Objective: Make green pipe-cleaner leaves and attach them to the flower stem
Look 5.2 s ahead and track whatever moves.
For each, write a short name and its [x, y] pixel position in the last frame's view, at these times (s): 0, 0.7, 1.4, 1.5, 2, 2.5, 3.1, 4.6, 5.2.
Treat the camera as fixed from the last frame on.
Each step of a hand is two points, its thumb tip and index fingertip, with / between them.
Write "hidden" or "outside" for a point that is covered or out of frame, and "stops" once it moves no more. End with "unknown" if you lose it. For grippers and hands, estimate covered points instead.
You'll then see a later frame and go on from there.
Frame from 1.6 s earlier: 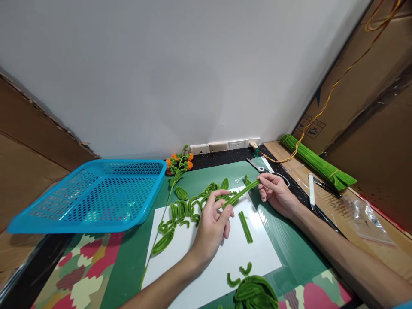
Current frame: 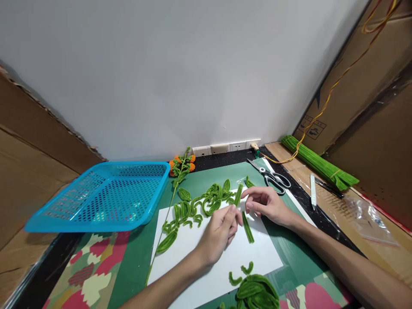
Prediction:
left hand: [237, 205]/[242, 225] [241, 207]/[240, 221] [234, 201]/[232, 215] [235, 202]/[233, 215] [241, 206]/[237, 216] [242, 208]/[243, 221] [243, 207]/[244, 224] [239, 205]/[240, 219] [234, 202]/[235, 216]
right hand: [245, 205]/[241, 200] [251, 190]/[255, 198] [244, 198]/[248, 205] [245, 193]/[247, 205] [244, 195]/[245, 204] [246, 195]/[248, 201] [246, 200]/[246, 201] [242, 199]/[250, 211] [243, 203]/[240, 202]

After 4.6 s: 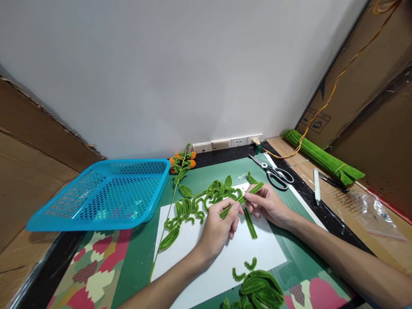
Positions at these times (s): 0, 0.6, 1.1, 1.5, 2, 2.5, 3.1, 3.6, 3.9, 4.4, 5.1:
bunch of green pipe cleaners: [242, 200] [238, 197] [238, 198] [239, 200] [239, 201] [239, 203] [244, 209] [247, 214] [247, 215] [244, 211] [239, 202]
left hand: [240, 201]/[241, 216] [235, 198]/[236, 212] [237, 199]/[238, 213] [241, 201]/[240, 217] [239, 201]/[240, 214] [240, 203]/[238, 222] [244, 208]/[243, 224] [249, 215]/[245, 231] [249, 214]/[245, 231] [249, 212]/[243, 228] [239, 200]/[240, 213]
right hand: [244, 195]/[252, 207] [244, 199]/[242, 198] [244, 197]/[239, 198] [243, 203]/[241, 206] [243, 203]/[240, 205] [248, 210]/[240, 214] [251, 207]/[246, 209] [250, 220]/[246, 216] [248, 222]/[245, 216] [248, 219]/[245, 217] [249, 209]/[242, 208]

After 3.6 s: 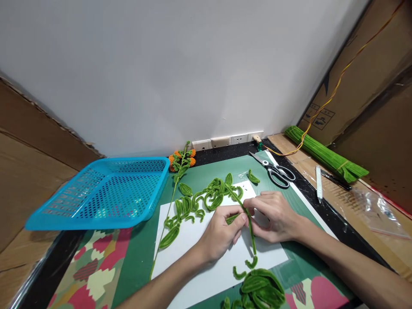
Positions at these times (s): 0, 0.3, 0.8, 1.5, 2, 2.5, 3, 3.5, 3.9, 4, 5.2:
bunch of green pipe cleaners: [247, 213] [247, 214] [244, 209] [240, 200] [240, 203] [242, 203] [244, 208] [243, 208] [245, 210] stops
left hand: [249, 214]/[245, 230] [250, 213]/[245, 230] [249, 211]/[243, 227] [240, 199]/[241, 212] [238, 198]/[234, 211] [242, 201]/[240, 214] [247, 206]/[242, 217] [245, 207]/[239, 215] [248, 210]/[245, 221] [250, 212]/[243, 222] [251, 216]/[249, 226]
right hand: [250, 219]/[246, 215] [249, 221]/[246, 215] [248, 218]/[245, 215] [249, 208]/[242, 207] [244, 206]/[242, 209] [250, 204]/[243, 204] [252, 206]/[243, 205] [249, 205]/[241, 205] [251, 210]/[244, 209] [252, 216]/[244, 209] [250, 210]/[259, 227]

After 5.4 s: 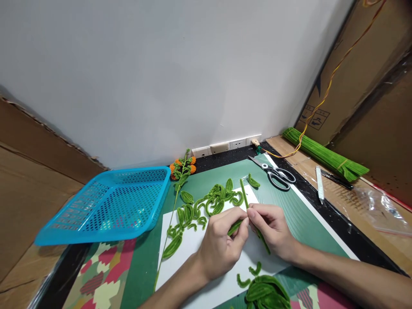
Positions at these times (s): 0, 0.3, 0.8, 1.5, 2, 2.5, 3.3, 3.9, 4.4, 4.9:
bunch of green pipe cleaners: [248, 215] [248, 214] [242, 207] [250, 215] [250, 218] [247, 213] [251, 206] [249, 208] stops
left hand: [248, 221]/[248, 234] [243, 220]/[246, 231] [245, 204]/[240, 216] [254, 214]/[244, 224] [257, 223]/[249, 233] [245, 219]/[244, 232] [246, 207]/[244, 220] [247, 211]/[244, 223] [245, 209]/[241, 220] [246, 209]/[242, 219]
right hand: [247, 211]/[259, 230] [243, 206]/[254, 228] [251, 207]/[243, 204] [257, 220]/[245, 213] [254, 219]/[256, 230] [244, 209]/[254, 227] [249, 200]/[261, 213] [244, 210]/[260, 221] [244, 199]/[260, 214] [243, 205]/[260, 221]

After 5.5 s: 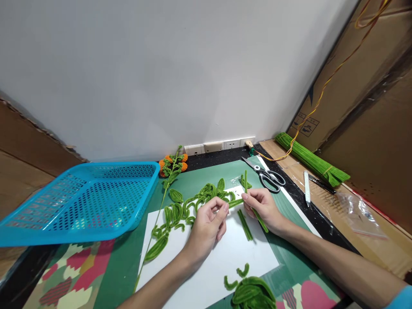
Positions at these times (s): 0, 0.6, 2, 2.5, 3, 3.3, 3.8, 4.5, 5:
bunch of green pipe cleaners: [243, 201] [241, 202] [234, 209] [233, 211] [231, 212] [233, 210] [235, 208] [232, 210] [231, 209]
left hand: [231, 202]/[228, 215] [227, 200]/[223, 215] [235, 209]/[229, 213] [236, 208]/[230, 213] [234, 205]/[227, 211] [236, 208]/[233, 211] [237, 212]/[238, 212] [233, 206]/[233, 207] [231, 203]/[230, 209]
right hand: [240, 195]/[252, 212] [238, 200]/[242, 206] [231, 218]/[238, 223] [228, 225]/[237, 230] [231, 223]/[236, 218] [231, 218]/[236, 216] [234, 208]/[241, 209] [236, 205]/[236, 201] [238, 205]/[234, 200]

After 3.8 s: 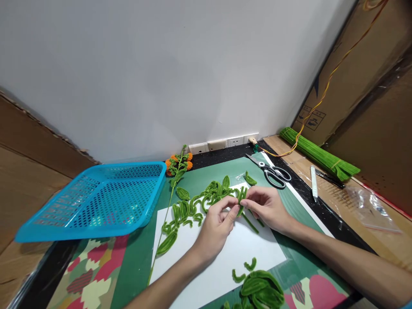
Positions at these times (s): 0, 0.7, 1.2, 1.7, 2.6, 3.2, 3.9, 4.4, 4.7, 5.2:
bunch of green pipe cleaners: [240, 203] [237, 205] [236, 204] [236, 204] [234, 207] [230, 210] [230, 211] [227, 209] [227, 209] [230, 208]
left hand: [242, 207]/[243, 207] [238, 201]/[238, 203] [236, 199]/[235, 204] [235, 198]/[234, 204] [240, 204]/[240, 217] [240, 207]/[236, 223] [240, 206]/[236, 222] [232, 197]/[233, 205] [231, 197]/[229, 198] [237, 200]/[234, 204]
right hand: [239, 204]/[246, 204] [241, 200]/[241, 197] [242, 201]/[239, 195] [242, 200]/[241, 199] [243, 204]/[239, 201] [244, 212]/[240, 212] [245, 212]/[240, 213] [246, 202]/[239, 202] [241, 216]/[237, 214] [239, 207]/[239, 202]

